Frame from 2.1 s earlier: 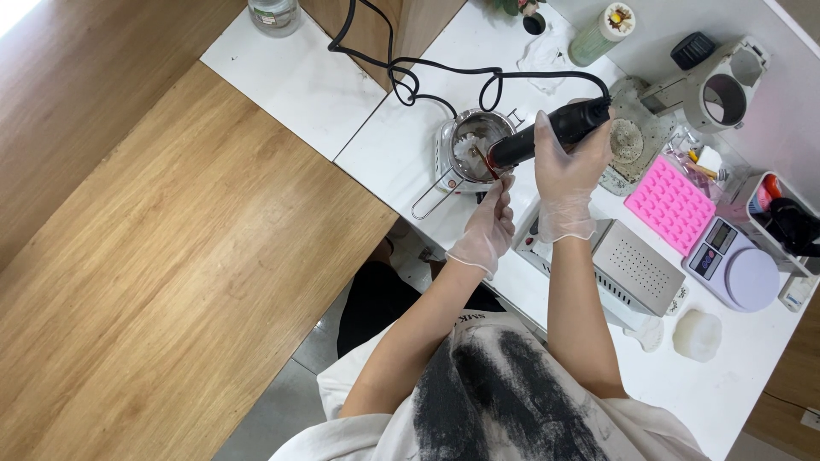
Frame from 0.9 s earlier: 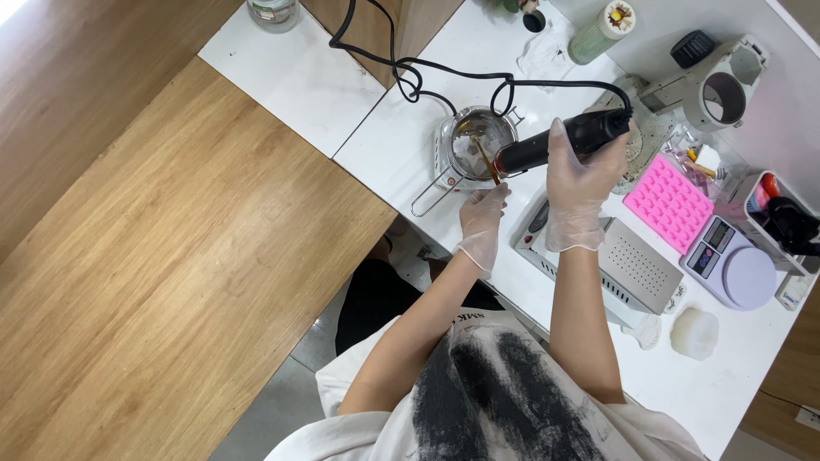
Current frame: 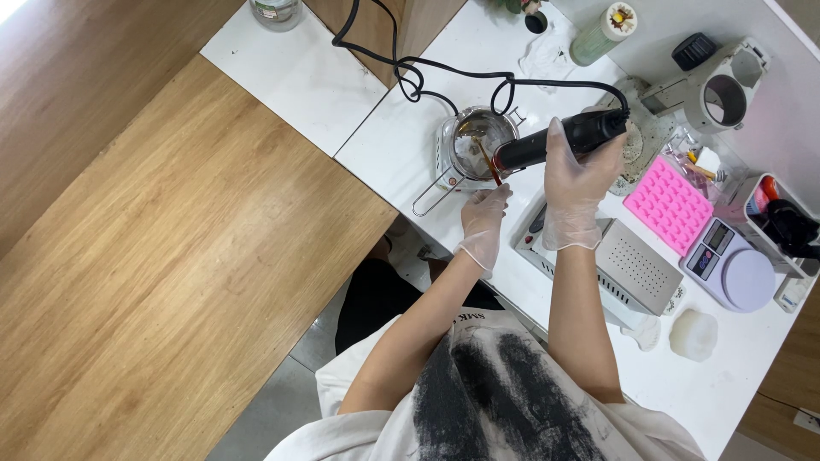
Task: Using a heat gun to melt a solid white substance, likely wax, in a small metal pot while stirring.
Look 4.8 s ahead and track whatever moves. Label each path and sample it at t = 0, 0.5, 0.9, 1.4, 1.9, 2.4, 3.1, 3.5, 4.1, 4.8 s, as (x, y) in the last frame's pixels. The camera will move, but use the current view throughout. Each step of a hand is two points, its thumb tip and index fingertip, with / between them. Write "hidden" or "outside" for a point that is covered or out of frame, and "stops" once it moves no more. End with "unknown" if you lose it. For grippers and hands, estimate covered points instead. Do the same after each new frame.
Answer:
black heat gun with red nozzle: (560, 141) (559, 139) (558, 137) (558, 139) (532, 170) (514, 174) (543, 179) (595, 48) (536, 38) (526, 46)
small steel pot with wire handle: (483, 146) (483, 146) (483, 146) (483, 146) (483, 146) (482, 155) (482, 158) (482, 162) (490, 166) (491, 167)
thin gold stirring spoon: (488, 160) (489, 161) (489, 160) (491, 161) (489, 175) hidden hidden (498, 180) stops
left hand: (507, 186)/(504, 196) (508, 186)/(505, 197) (507, 185)/(505, 195) (508, 188)/(504, 198) (488, 198)/(486, 206) (463, 193)/(452, 200) (465, 212)/(448, 196) (457, 215)/(443, 179) (459, 217)/(453, 182) (460, 218)/(452, 183)
right hand: (555, 123)/(581, 118) (554, 121)/(580, 117) (553, 119)/(578, 115) (554, 122)/(582, 114) (508, 182)/(545, 146) (500, 204)/(504, 167) (514, 192)/(551, 152) (590, 23)/(620, 2) outside outside

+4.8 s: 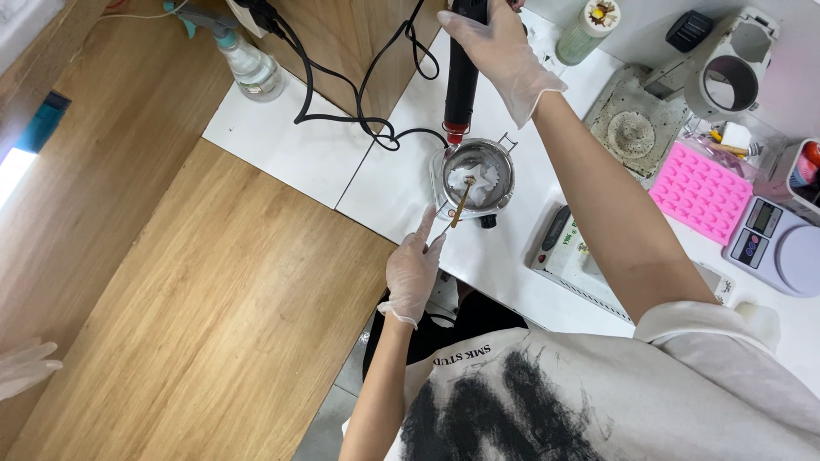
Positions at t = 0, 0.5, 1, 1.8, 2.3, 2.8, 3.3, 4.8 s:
black heat gun with red nozzle: (464, 64) (487, 58) (513, 62) (524, 63) (529, 67) (539, 63) (553, 62) (562, 66)
small steel pot with wire handle: (475, 175) (475, 175) (473, 174) (471, 174) (472, 172) (470, 169) (472, 163) (470, 159)
left hand: (443, 240)/(430, 206) (443, 240)/(429, 207) (443, 239)/(429, 206) (441, 239)/(427, 205) (443, 237)/(427, 205) (445, 237)/(427, 203) (454, 234)/(432, 202) (475, 231)/(462, 244)
right hand: (441, 19)/(462, 2) (470, 11)/(478, 5) (505, 11)/outside (524, 10)/outside (532, 13)/outside (545, 11)/outside (566, 10)/outside (580, 15)/(599, 12)

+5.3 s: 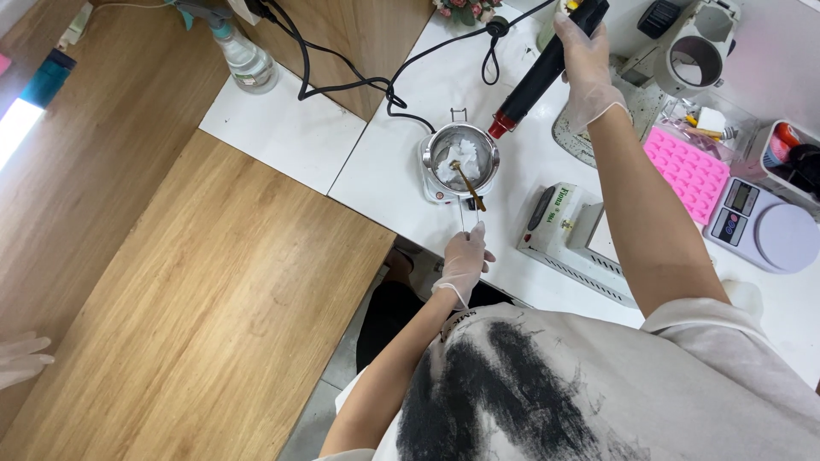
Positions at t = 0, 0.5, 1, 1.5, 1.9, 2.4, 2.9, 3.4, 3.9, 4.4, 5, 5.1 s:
black heat gun with red nozzle: (546, 68) (549, 68) (549, 60) (523, 69) (524, 138) (479, 202) (484, 178) (541, 112) (541, 112) (549, 52) (532, 64) (534, 64)
small steel pot with wire handle: (461, 159) (461, 157) (465, 158) (470, 159) (467, 164) (475, 168) (478, 170) (480, 173) stops
left hand: (480, 223)/(483, 244) (488, 218)/(494, 239) (489, 220)/(494, 242) (482, 225)/(481, 247) (478, 230)/(474, 245) (474, 244)/(467, 236) (472, 246)/(468, 249) (475, 242)/(472, 255) (468, 247)/(468, 258) stops
right hand: (560, 19)/(574, 18) (563, 20)/(583, 21) (560, 13)/(575, 4) (513, 56)/(539, 34) (516, 138)/(544, 111) (472, 239)/(466, 199) (471, 201)/(470, 159) (520, 127)/(542, 84) (533, 106)/(553, 82) (567, 0)/(578, 2) (542, 12)/(565, 0) (544, 23)/(560, 13)

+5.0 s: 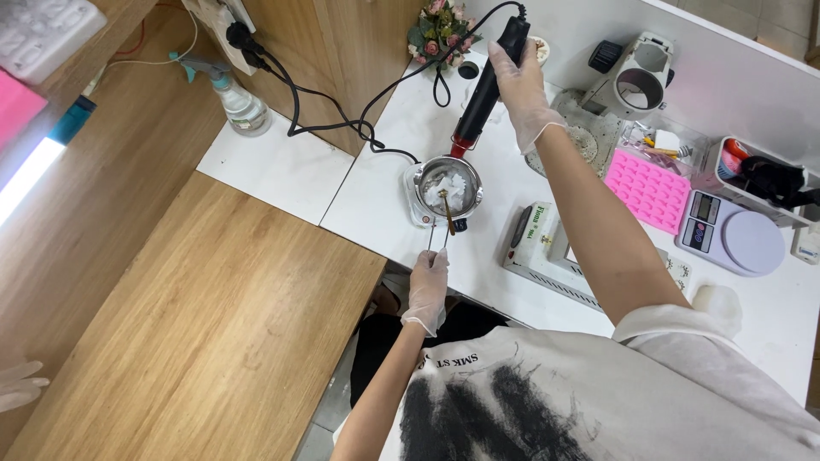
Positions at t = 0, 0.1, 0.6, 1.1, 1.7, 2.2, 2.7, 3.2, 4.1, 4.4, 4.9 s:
black heat gun with red nozzle: (489, 86) (491, 85) (503, 119) (439, 200) (445, 191) stops
right hand: (492, 43)/(511, 33) (494, 51)/(508, 44) (488, 114)/(514, 100) (427, 220)/(421, 188) (440, 218)/(425, 186) stops

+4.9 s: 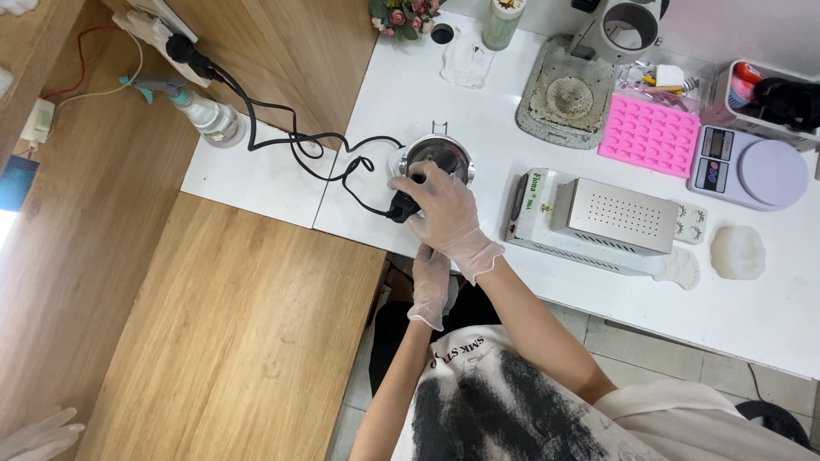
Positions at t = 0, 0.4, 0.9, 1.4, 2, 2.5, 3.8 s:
black heat gun with red nozzle: (419, 187) (419, 190) (419, 189) (418, 190) (412, 192) (420, 88) (428, 125)
right hand: (419, 216)/(396, 186) (419, 217)/(394, 189) (420, 218)/(397, 188) (420, 218)/(396, 191) (417, 220)/(391, 190) (398, 105)/(407, 52) (405, 141)/(414, 88)

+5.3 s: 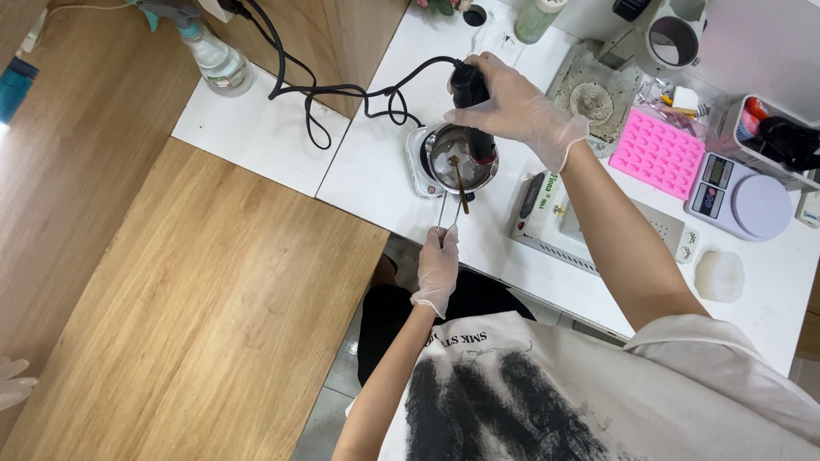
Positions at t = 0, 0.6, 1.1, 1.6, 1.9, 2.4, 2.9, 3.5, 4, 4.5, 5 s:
black heat gun with red nozzle: (473, 109) (476, 109) (476, 107) (482, 113) (477, 120) (495, 98) (491, 104) (500, 103) (502, 109) (503, 120) (412, 144)
small steel pot with wire handle: (461, 158) (462, 158) (462, 157) (463, 158) (462, 158) (458, 156) (459, 157) (459, 157) (478, 154) stops
left hand: (454, 229)/(449, 238) (454, 229)/(449, 237) (453, 230)/(450, 239) (454, 230)/(449, 238) (453, 229)/(450, 237) (452, 226)/(451, 235) (451, 225)/(448, 234) (452, 227)/(452, 236) (461, 209)/(430, 189) (496, 151)/(487, 106) (417, 152)/(402, 102)
right hand: (450, 120)/(468, 63) (451, 121)/(466, 69) (453, 120)/(468, 62) (455, 120)/(467, 79) (452, 120)/(462, 91) (470, 111)/(494, 65) (469, 114)/(489, 75) (477, 108)/(500, 76) (482, 114)/(504, 80) (483, 137)/(512, 75) (516, 160)/(527, 112)

